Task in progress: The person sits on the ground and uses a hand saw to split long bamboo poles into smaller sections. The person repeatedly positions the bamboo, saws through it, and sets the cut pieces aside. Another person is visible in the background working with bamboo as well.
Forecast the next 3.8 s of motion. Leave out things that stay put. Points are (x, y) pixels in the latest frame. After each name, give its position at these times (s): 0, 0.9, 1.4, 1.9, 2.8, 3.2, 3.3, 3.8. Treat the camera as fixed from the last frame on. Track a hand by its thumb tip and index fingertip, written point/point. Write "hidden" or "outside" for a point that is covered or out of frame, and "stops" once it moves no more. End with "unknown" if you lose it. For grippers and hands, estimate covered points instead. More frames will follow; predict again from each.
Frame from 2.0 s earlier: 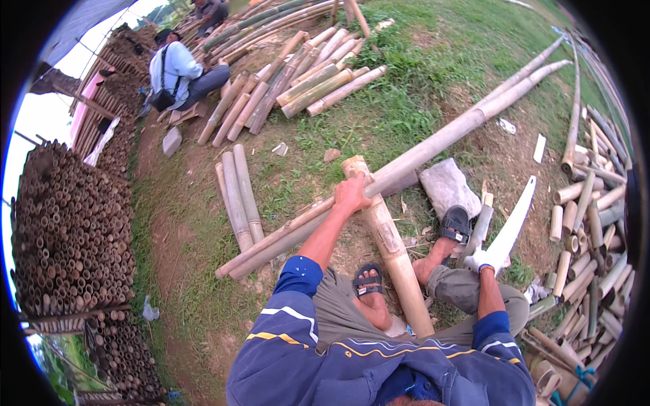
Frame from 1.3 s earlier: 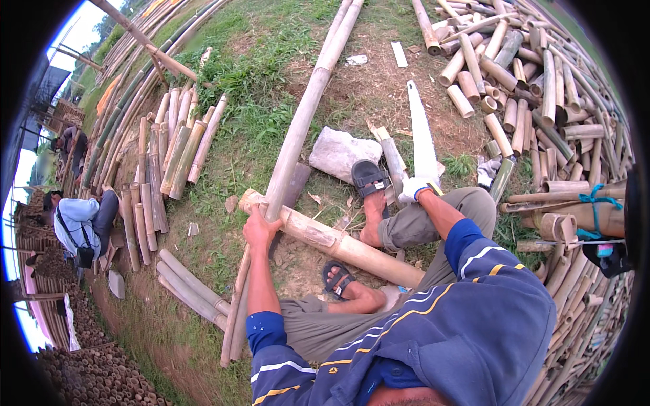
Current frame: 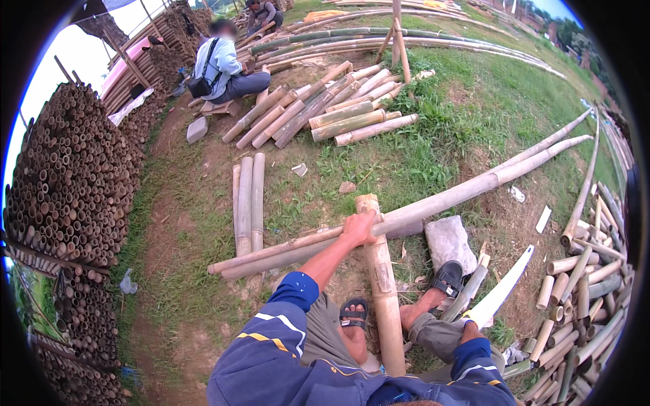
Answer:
hand saw with black and yellow handle: (496, 294) (512, 284) (466, 258) (372, 242) (362, 253) (371, 289) (374, 297) (363, 268)
thin bamboo measuring stick: (292, 245) (284, 246) (273, 249) (267, 251) (268, 250) (264, 251) (263, 251) (258, 253)
long bamboo pole: (442, 201) (444, 197) (437, 198) (419, 204) (414, 207) (421, 205) stops
left hand: (373, 240)/(368, 217) (369, 241)/(367, 218) (337, 248)/(336, 222) stops
right hand: (455, 318)/(465, 315) (494, 300)/(501, 299) (440, 320)/(457, 304) (376, 285)/(383, 274) (369, 293)/(377, 266) (373, 331)/(382, 302) (377, 339)/(387, 312) (365, 315)/(374, 288)

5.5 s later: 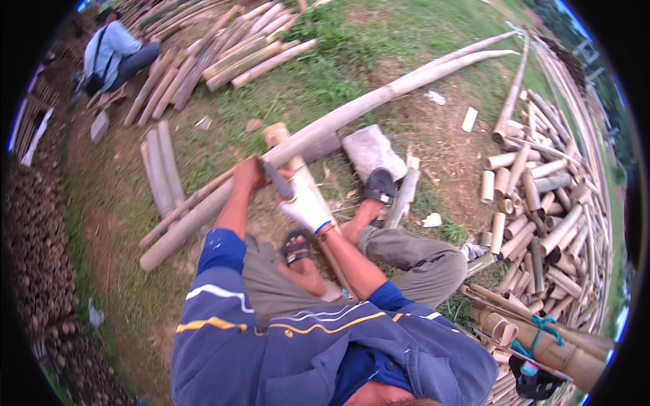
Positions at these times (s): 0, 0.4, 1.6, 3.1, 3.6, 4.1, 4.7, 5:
hand saw with black and yellow handle: (268, 168) (315, 236) (308, 226) (308, 215) (315, 226) (281, 177) (269, 147) (322, 231)
long bamboo pole: (337, 119) (352, 113) (339, 119) (329, 123) (331, 121) (332, 119) (339, 118) (333, 122)
right hand: (283, 200)/(282, 175) (331, 285)/(336, 254) (324, 260)/(323, 233) (333, 257)/(332, 233) (342, 274)/(342, 248) (305, 215)/(303, 190) (287, 181)/(287, 159) (350, 281)/(348, 256)

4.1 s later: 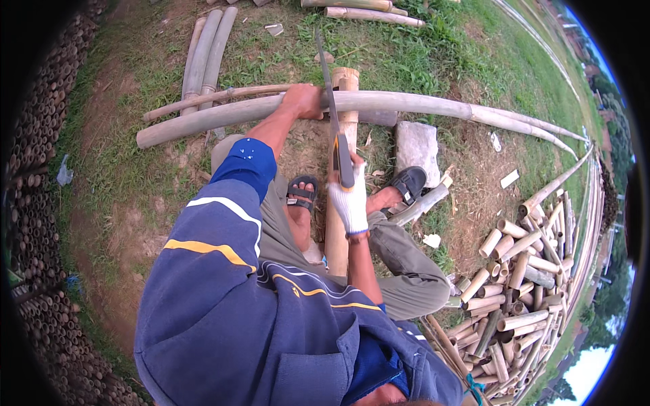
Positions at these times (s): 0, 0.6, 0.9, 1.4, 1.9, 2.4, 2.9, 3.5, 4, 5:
hand saw with black and yellow handle: (335, 124) (338, 88) (345, 198) (334, 111) (340, 92) (341, 184) (336, 169) (337, 132) (335, 106) (339, 184)
right hand: (335, 174)/(350, 149) (336, 131)/(349, 110) (343, 260)/(357, 237) (332, 161)/(347, 137) (337, 137)/(352, 115) (343, 246)/(354, 224) (335, 228)/(349, 201) (334, 172)/(349, 148) (329, 143)/(344, 125) (339, 243)/(354, 216)

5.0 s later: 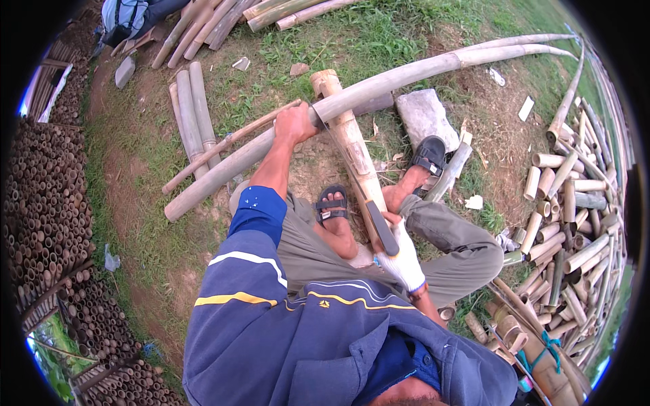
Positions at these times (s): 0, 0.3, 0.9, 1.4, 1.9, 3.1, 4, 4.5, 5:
hand saw with black and yellow handle: (359, 187) (337, 134) (358, 179) (356, 183) (327, 109) (344, 153) (332, 138) (333, 150) (334, 158)
long bamboo pole: (388, 81) (394, 82) (393, 84) (390, 81) (404, 81) (391, 82) (395, 83) (406, 80) (406, 80)
short grey-green bamboo section: hidden hidden hidden hidden hidden hidden (253, 167) (189, 168) (152, 239)
left hand: (318, 127)/(304, 111) (326, 126)/(308, 111) (321, 131)/(308, 116) (319, 129)/(305, 114) (329, 124)/(315, 110) (323, 130)/(309, 111) (315, 128)/(305, 109) (211, 109)/(189, 97) (107, 235)/(106, 256)
right hand: (378, 242)/(383, 212) (351, 174)/(355, 148) (378, 233)/(382, 206) (373, 237)/(376, 210) (332, 142)/(339, 119) (358, 198)/(363, 171) (342, 178)/(347, 153) (346, 208)/(343, 190) (348, 211)/(343, 192)

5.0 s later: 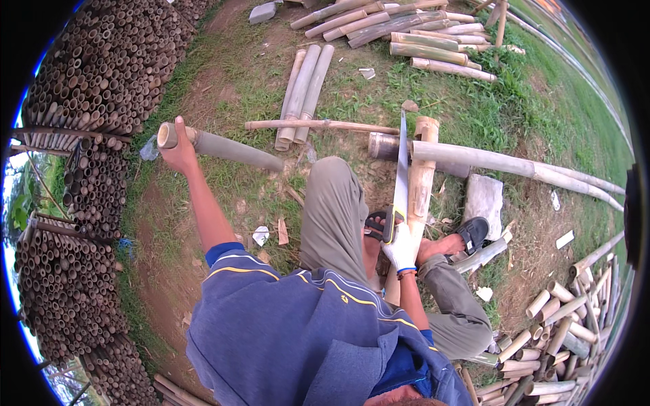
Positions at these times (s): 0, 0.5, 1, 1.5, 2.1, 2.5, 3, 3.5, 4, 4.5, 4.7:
hand saw with black and yellow handle: (401, 188) (402, 185) (405, 186) (402, 186) (401, 185) (405, 210) (517, 232) (509, 253) stops
thin bamboo measuring stick: (323, 124) (323, 124) (323, 124) (323, 124) (327, 123) (336, 126) (346, 111) (446, 132) (450, 137) (384, 129) (354, 137)
long bamboo pole: (482, 160) (482, 160) (482, 160) (482, 160) (482, 160) (482, 160) (482, 160) (521, 167) (515, 164) (504, 161) (485, 162)
short grey-green bamboo section: (223, 148) (196, 167) (228, 102) (245, 104) (283, 95) stops
left hand: (182, 119)/(164, 135) (154, 141)/(139, 159) (201, 128)/(202, 146) (208, 137)/(214, 145) (293, 123)/(284, 118) (331, 142)/(335, 121) (321, 137)/(317, 130) (424, 148)/(423, 126) (426, 161)/(433, 135) (347, 153)/(352, 128) (325, 156)/(324, 133)
right hand: (386, 236)/(392, 219) (387, 237)/(391, 220) (387, 237)/(392, 219) (385, 237)/(388, 223) (385, 238)/(386, 222) (397, 266)/(406, 252) (483, 262)/(498, 258) (474, 273)/(480, 273) (458, 269)/(465, 267) (457, 267)/(465, 265) (452, 265)/(460, 262)

